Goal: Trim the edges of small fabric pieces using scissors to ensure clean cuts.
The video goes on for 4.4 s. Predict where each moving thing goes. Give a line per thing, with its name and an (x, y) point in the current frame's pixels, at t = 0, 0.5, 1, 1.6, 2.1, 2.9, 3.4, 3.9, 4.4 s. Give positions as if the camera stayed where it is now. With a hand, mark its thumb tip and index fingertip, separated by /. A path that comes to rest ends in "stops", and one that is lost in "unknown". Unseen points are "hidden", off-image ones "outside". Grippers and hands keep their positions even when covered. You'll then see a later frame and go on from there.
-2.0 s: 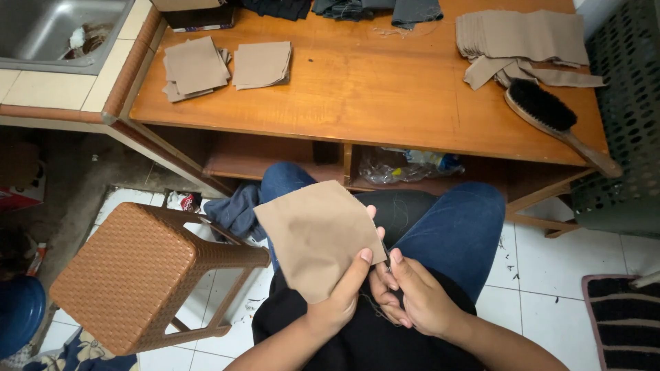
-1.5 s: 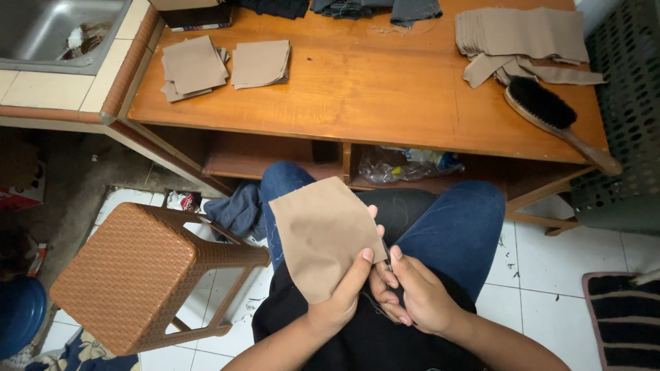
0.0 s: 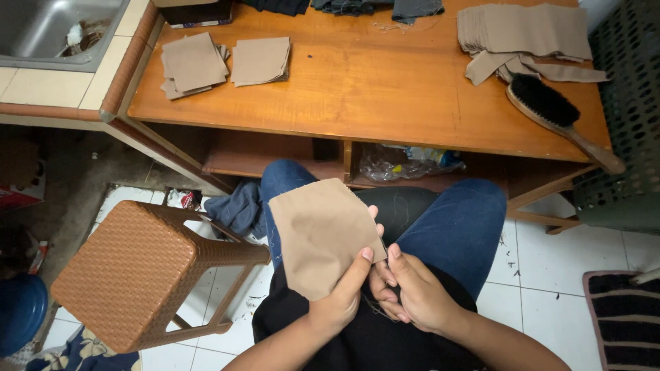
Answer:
tan fabric piece: (323, 236) (324, 233) (327, 230) (334, 230) (330, 231) (336, 233) (333, 233) (346, 231) (344, 232)
left hand: (369, 250)/(362, 213) (358, 243)/(341, 218) (366, 246)/(358, 227) (379, 243)/(392, 279) (378, 246)/(389, 279) (379, 247)/(388, 272) (371, 246)/(364, 231) (376, 247)/(381, 250) (380, 248)/(385, 250)
right hand: (394, 245)/(393, 287) (395, 243)/(394, 288) (397, 240)/(393, 296) (397, 235)/(394, 291) (398, 237)/(395, 288) (400, 236)/(398, 284) (401, 234)/(396, 279) stops

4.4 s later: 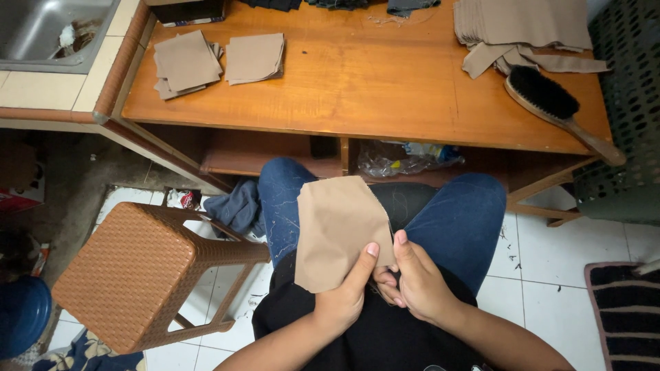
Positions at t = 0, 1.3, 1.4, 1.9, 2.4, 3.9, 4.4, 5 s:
tan fabric piece: (340, 232) (330, 251) (334, 270) (339, 284) (333, 274) (333, 287) stops
black thread snips: (397, 263) (403, 268) (394, 277) (393, 263) hidden (375, 278) (368, 274) (367, 271)
left hand: (376, 247)/(382, 249) (267, 232)/(265, 223) (256, 221)/(238, 207) (333, 269)/(317, 268) (332, 261)/(337, 256) (338, 268)/(332, 264) (341, 264)/(331, 262) (341, 263)/(325, 259)
right hand: (401, 231)/(391, 280) (378, 277)/(394, 284) (372, 287)/(387, 293) (373, 275)/(380, 281) (428, 194)/(419, 191) (375, 270)/(365, 300) (368, 269)/(355, 303) (366, 266)/(363, 306)

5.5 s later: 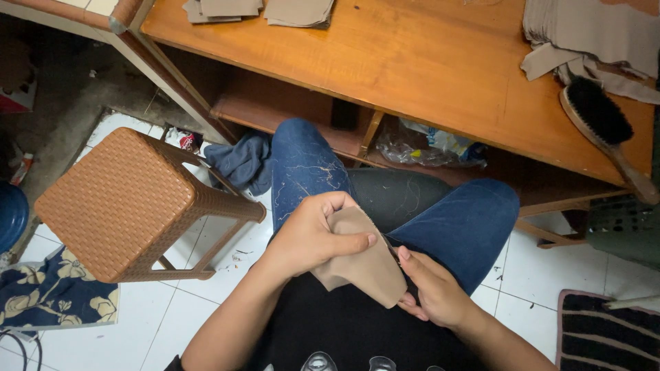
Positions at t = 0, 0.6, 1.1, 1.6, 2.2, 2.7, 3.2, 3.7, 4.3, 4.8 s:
left hand: (373, 238)/(360, 229) (376, 239)/(365, 230) (377, 239)/(368, 229) (377, 239)/(368, 227) (376, 236)/(368, 223) (375, 239)/(368, 220) (373, 235)/(366, 218) (372, 234)/(366, 215) (374, 236)/(369, 218) (373, 240)/(369, 220)

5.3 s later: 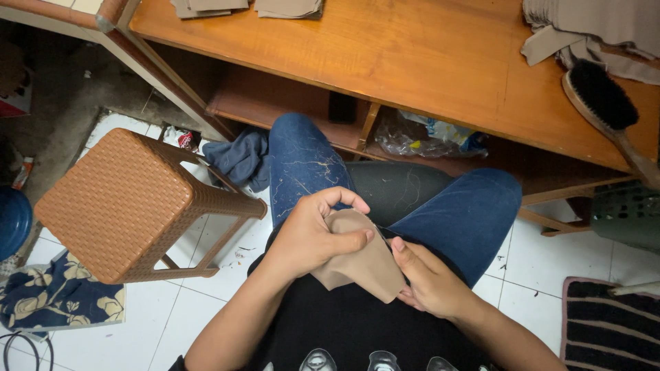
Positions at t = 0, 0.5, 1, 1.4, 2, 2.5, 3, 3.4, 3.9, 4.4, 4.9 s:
left hand: (371, 234)/(364, 216) (371, 236)/(366, 218) (373, 236)/(368, 218) (373, 235)/(368, 217) (377, 240)/(372, 220) (365, 219)/(363, 239) (366, 222)/(365, 240) (367, 223)/(359, 241) stops
right hand: (394, 241)/(383, 282) (393, 240)/(383, 277) (395, 239)/(385, 278) (397, 238)/(385, 276) (395, 239)/(383, 276) (397, 236)/(386, 274) (395, 236)/(384, 274) (396, 236)/(377, 269) stops

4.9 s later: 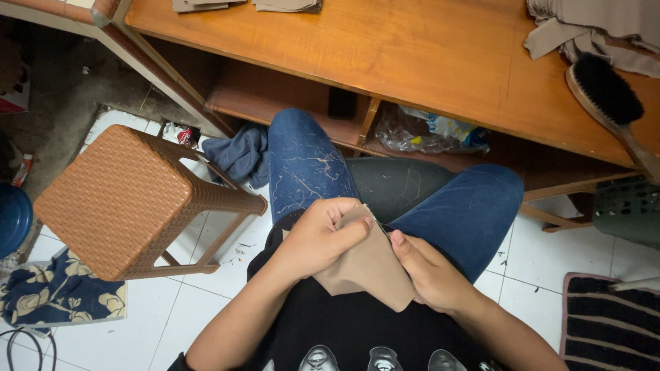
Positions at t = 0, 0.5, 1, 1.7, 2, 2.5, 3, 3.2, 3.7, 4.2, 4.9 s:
left hand: (367, 221)/(360, 239) (368, 231)/(368, 242) (372, 228)/(369, 243) (370, 228)/(370, 242) (369, 226)/(368, 242) (369, 229)/(369, 243) (367, 216)/(358, 241) (368, 218)/(353, 244) (376, 224)/(359, 249) (377, 226)/(349, 245) (381, 231)/(355, 248)

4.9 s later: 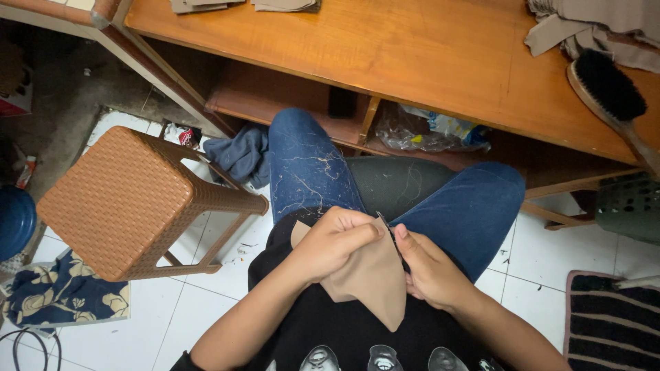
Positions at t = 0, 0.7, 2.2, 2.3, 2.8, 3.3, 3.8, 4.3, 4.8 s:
black thread snips: (392, 235) (392, 235) (395, 239) (395, 239) (393, 237) (410, 222) (415, 218) (408, 231) (398, 240)
left hand: (380, 230)/(354, 248) (381, 230)/(356, 249) (380, 230)/(374, 246) (380, 230)/(374, 246) (378, 233)/(378, 245) (375, 250)/(367, 254) (373, 251)/(378, 249) (374, 236)/(378, 233) (386, 238)/(382, 242)
right hand: (398, 228)/(392, 269) (398, 227)/(393, 267) (396, 229)/(387, 269) (397, 229)/(390, 268) (399, 229)/(394, 269) (389, 241)/(390, 238) (394, 230)/(387, 222) (417, 224)/(386, 234) (401, 232)/(370, 252)

